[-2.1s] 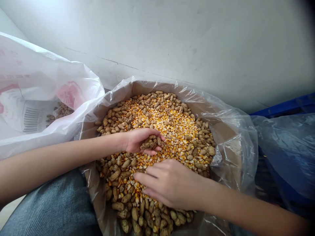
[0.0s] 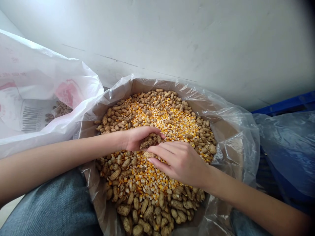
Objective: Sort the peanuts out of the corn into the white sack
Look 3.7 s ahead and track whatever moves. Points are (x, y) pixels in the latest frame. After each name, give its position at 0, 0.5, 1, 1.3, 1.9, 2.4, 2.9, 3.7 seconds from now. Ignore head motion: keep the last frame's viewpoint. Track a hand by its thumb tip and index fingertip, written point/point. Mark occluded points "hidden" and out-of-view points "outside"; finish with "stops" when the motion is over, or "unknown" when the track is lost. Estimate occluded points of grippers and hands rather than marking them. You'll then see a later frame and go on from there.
single peanut in shell: (150, 155) (152, 143) (151, 138) (151, 137) (151, 136) (151, 137) (150, 137) hidden
single peanut in shell: hidden hidden hidden hidden (128, 213) (157, 143) (154, 143) (151, 137)
right hand: (154, 160)/(150, 155) (157, 149)/(152, 143) (158, 151)/(150, 143) (142, 212)/(131, 199) (142, 214)/(142, 209) (160, 149)/(154, 143) (156, 149)/(152, 143) (156, 157)/(151, 151)

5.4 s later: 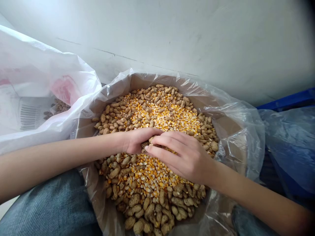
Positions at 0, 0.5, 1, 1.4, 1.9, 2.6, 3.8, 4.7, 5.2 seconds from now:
right hand: (158, 154)/(148, 150) (155, 155)/(146, 149) (155, 155)/(144, 150) (155, 156)/(146, 150) (156, 156)/(147, 151) (158, 156)/(152, 150) (173, 138)/(171, 138) (168, 142)/(164, 135) (170, 141)/(167, 141)

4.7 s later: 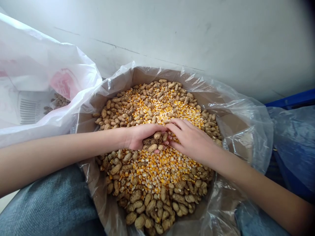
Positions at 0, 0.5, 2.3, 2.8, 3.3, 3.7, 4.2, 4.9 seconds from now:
handful of peanuts in shells: (156, 142) (156, 142) (130, 96) (126, 92) (127, 94) (129, 92) (126, 92) (128, 94)
left hand: (168, 130)/(171, 138) (170, 132)/(172, 141) (140, 83)/(145, 80) (134, 77)/(139, 73) (135, 79)/(140, 76) (137, 78)/(142, 75) (134, 79)/(139, 75) (138, 80)/(143, 77)
right hand: (170, 139)/(166, 131) (173, 138)/(169, 138) (159, 127)/(157, 132) (95, 146)/(98, 132) (117, 146)/(112, 140) (119, 160)/(117, 143) (144, 144)/(138, 136) (112, 210)/(103, 180)

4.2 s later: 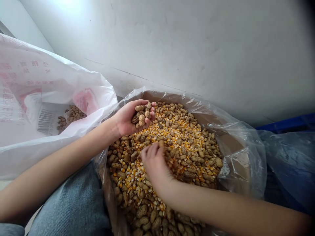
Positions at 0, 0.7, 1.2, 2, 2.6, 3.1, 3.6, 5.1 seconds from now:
handful of peanuts in shells: (142, 114) (144, 115) (141, 115) (142, 112) (143, 113) (143, 114) (146, 117) (58, 114)
left hand: (150, 104)/(154, 103) (152, 106)/(157, 104) (150, 106)/(154, 104) (150, 103)/(154, 101) (150, 105)/(155, 102) (151, 105)/(156, 103) (154, 108)/(159, 106) (38, 108)/(59, 103)
right hand: (151, 157)/(146, 149) (122, 222)/(114, 190) (154, 175)/(148, 168) (128, 186)/(124, 166) (208, 132)/(202, 127) (191, 127)/(187, 122) (200, 163)/(201, 157) (162, 155)/(156, 139)

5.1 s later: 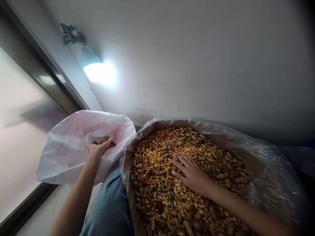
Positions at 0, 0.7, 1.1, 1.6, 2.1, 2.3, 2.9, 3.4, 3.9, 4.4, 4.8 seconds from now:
small handful of peanuts in shells: hidden hidden (177, 154) (172, 149) (176, 158) (170, 149) (172, 153) (175, 159) stops
left hand: (97, 139)/(106, 135) (177, 143)/(180, 142) (175, 148)/(181, 151) (173, 146)/(177, 147) (180, 152)/(184, 155) (172, 145)/(176, 146) (174, 148)/(177, 149) (179, 152)/(182, 154) (179, 153)/(183, 155) (182, 155)/(185, 157) (181, 155)/(185, 157)
right hand: (174, 173)/(169, 159) (180, 165)/(177, 162) (185, 155)/(182, 149) (188, 159)/(184, 157) (184, 161)/(184, 161) (182, 171)/(178, 167) (185, 163)/(179, 159) (187, 161)/(181, 157) (195, 170)/(186, 167) (185, 164)/(179, 161) (195, 183)/(193, 183)

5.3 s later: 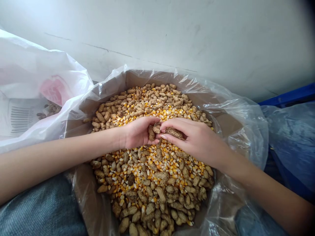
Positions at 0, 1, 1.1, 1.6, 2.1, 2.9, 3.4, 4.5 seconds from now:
right hand: (167, 135)/(161, 132) (167, 143)/(162, 139) (165, 154)/(157, 145) (166, 146)/(162, 147) (171, 139)/(164, 138) (165, 139)/(161, 134) (146, 170)/(139, 164) (160, 154)/(148, 156)

